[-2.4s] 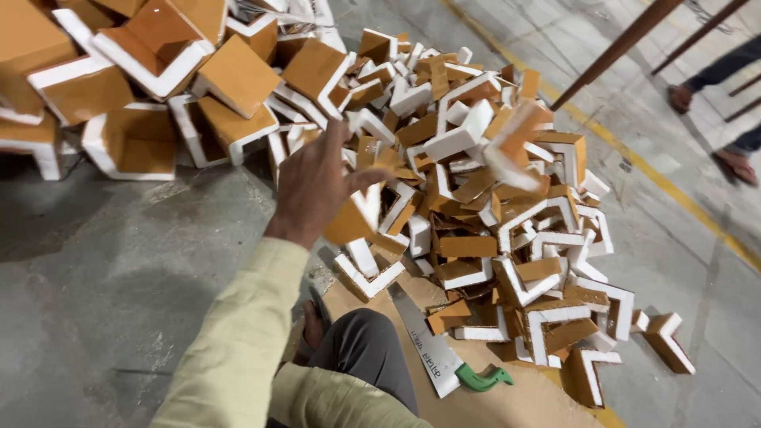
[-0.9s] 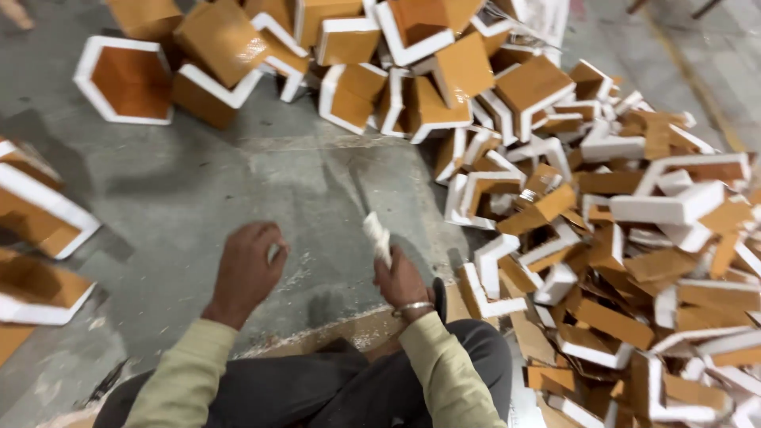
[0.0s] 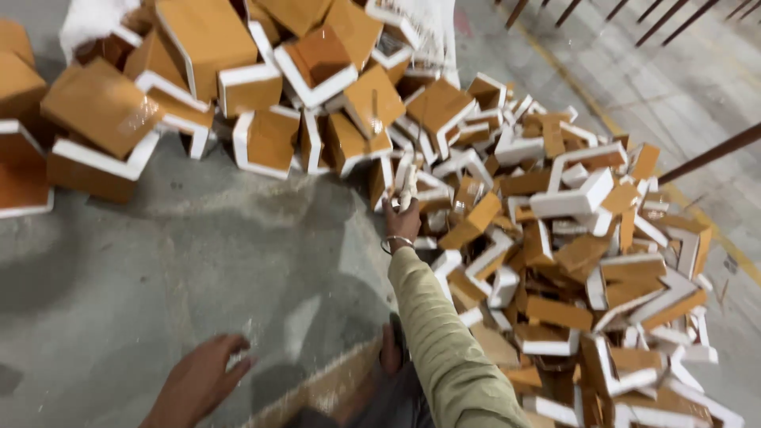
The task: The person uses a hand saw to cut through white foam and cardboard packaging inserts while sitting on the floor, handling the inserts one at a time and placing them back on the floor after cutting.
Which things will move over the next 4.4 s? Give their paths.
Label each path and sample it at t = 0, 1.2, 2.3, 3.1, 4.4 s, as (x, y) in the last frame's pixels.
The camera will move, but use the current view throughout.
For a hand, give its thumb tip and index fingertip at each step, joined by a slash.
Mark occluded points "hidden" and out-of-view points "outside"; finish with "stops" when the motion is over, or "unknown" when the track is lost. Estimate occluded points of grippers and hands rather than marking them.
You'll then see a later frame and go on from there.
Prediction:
saw blade with white wrapped handle: (407, 178) (470, 160) (293, 287) (272, 325) (252, 306)
foam corner insert with tan cardboard: (385, 181) (416, 155) (228, 344) (227, 341) (234, 330)
left hand: (251, 353)/(244, 345) (256, 347)/(247, 337) (232, 330)/(185, 312) (235, 330)/(184, 313) (220, 302)/(220, 293)
right hand: (387, 198)/(407, 194) (432, 195)/(438, 185) (320, 339)/(327, 326) (294, 373)/(309, 359) (278, 352)/(290, 337)

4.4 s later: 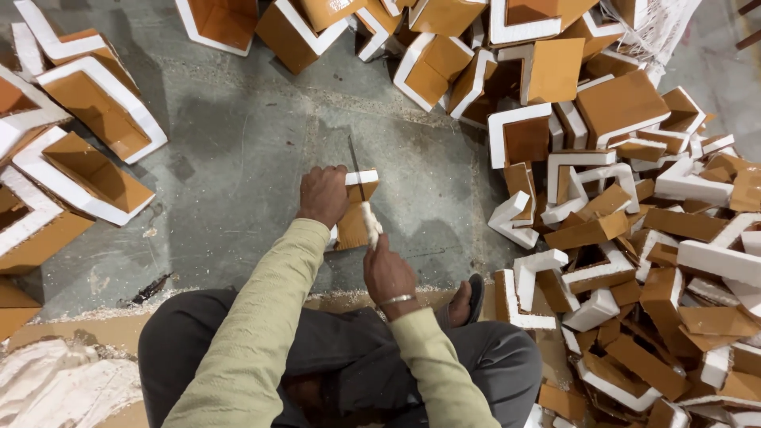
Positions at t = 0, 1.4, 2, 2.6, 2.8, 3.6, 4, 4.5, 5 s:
saw blade with white wrapped handle: (364, 201) (367, 225) (363, 210) (355, 197) (360, 211) (359, 220) (365, 239) (367, 238) (361, 225)
right hand: (369, 249)/(380, 243) (372, 270)/(386, 259) (370, 252)/(380, 248) (364, 240)/(373, 237) (367, 256)/(377, 253) (365, 258)/(375, 253) (370, 273)/(382, 268) (369, 277)/(381, 274) (367, 261)/(376, 257)

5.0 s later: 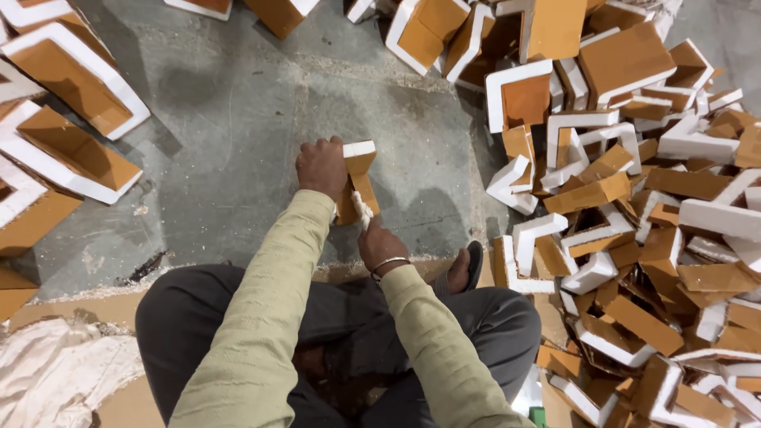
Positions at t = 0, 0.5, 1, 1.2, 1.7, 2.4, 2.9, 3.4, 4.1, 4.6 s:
saw blade with white wrapped handle: (358, 197) (365, 222) (366, 220) (365, 211) (365, 207) (369, 195) (368, 193) (366, 193) (359, 166) (364, 181)
foam corner insert with tan cardboard: (353, 182) (348, 182) (343, 173) (342, 169) (341, 168) (345, 161) (342, 159) (342, 156) stops
left hand: (334, 155)/(333, 149) (332, 157)/(329, 149) (327, 156)/(321, 139) (329, 157)/(319, 139) (330, 158)/(320, 142) (320, 120)/(308, 110) (343, 184)/(335, 179) (341, 183)/(335, 180) (344, 174)/(335, 174) (341, 176)/(337, 170)
right hand: (365, 234)/(374, 229) (373, 264)/(385, 259) (374, 262)/(387, 256) (372, 257)/(385, 253) (371, 252)/(385, 244) (372, 241)/(387, 229) (372, 238)/(385, 229) (370, 239)/(385, 228) (366, 214)/(378, 208) (371, 228)/(383, 223)

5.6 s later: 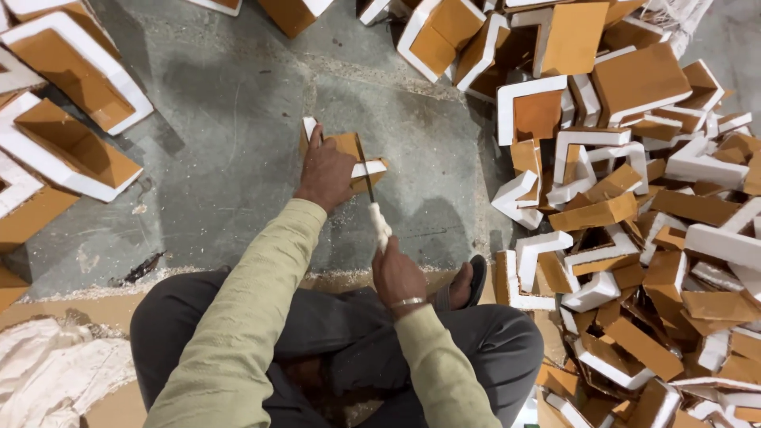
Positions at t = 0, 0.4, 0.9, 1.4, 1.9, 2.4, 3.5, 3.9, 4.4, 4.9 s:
saw blade with white wrapped handle: (373, 203) (374, 215) (372, 219) (371, 220) (370, 196) (362, 194) (368, 213) (364, 210) (405, 234) (388, 228)
foam corner insert with tan cardboard: (344, 159) (343, 159) (347, 159) (345, 155) (348, 149) (343, 147) (346, 175) (347, 177) (327, 173) (455, 155)
left hand: (352, 185)/(347, 173) (352, 181)/(345, 175) (350, 181)/(345, 175) (359, 183)/(348, 172) (356, 176)/(348, 165) (349, 169)/(348, 160) (391, 158)/(359, 146) (388, 149)/(359, 140) (360, 136)/(331, 126) (519, 118)/(489, 107)
right hand: (378, 249)/(390, 242) (380, 255)/(390, 251) (377, 263)/(389, 259) (375, 259)/(387, 251) (374, 241)/(386, 231) (367, 232)/(378, 229) (380, 262)/(391, 256) (374, 249)/(384, 246) (411, 277)/(422, 276) (399, 267)/(407, 269)

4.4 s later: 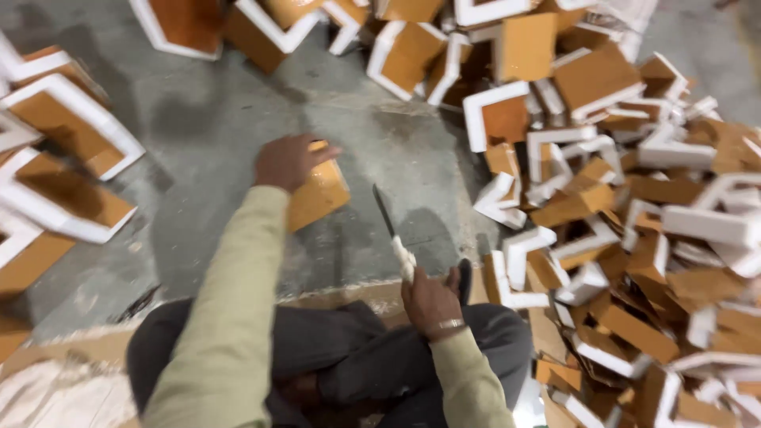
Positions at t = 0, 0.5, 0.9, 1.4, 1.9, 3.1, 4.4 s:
saw blade with white wrapped handle: (395, 238) (378, 234) (374, 253) (366, 248) (397, 207) (456, 144) (412, 164)
foam corner insert with tan cardboard: (314, 188) (418, 158) (423, 185) outside hidden hidden outside
foam corner insert with orange lining: (497, 115) (497, 115) (497, 115) (497, 115) (497, 115) (457, 120) (293, 238)
left hand: (338, 149)/(313, 143) (479, 115)/(454, 108) (483, 158)/(448, 137) outside (194, 185)/(188, 179) (330, 214)/(325, 204) (323, 195)/(318, 183)
right hand: (404, 279)/(415, 277) (392, 271)/(401, 272) (390, 279)/(396, 278) (385, 281)/(397, 280) (406, 246)/(415, 242) (455, 163)/(475, 143) (411, 209)/(410, 204)

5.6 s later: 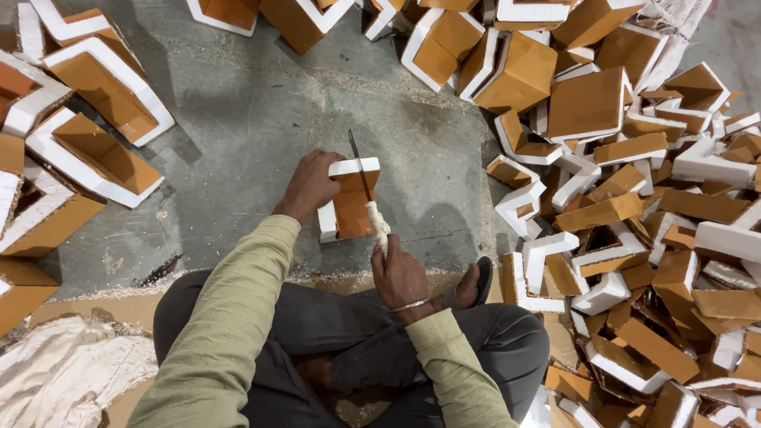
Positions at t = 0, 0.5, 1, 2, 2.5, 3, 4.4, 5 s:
saw blade with white wrapped handle: (370, 202) (367, 203) (369, 201) (368, 203) (368, 205) (359, 176) (364, 205) (354, 186)
right hand: (376, 250)/(388, 243) (373, 250)/(385, 245) (373, 250)/(385, 243) (372, 251)/(384, 245) (371, 252)/(383, 249) (365, 224)/(377, 219) (369, 249)/(383, 240) (362, 229)/(373, 224)

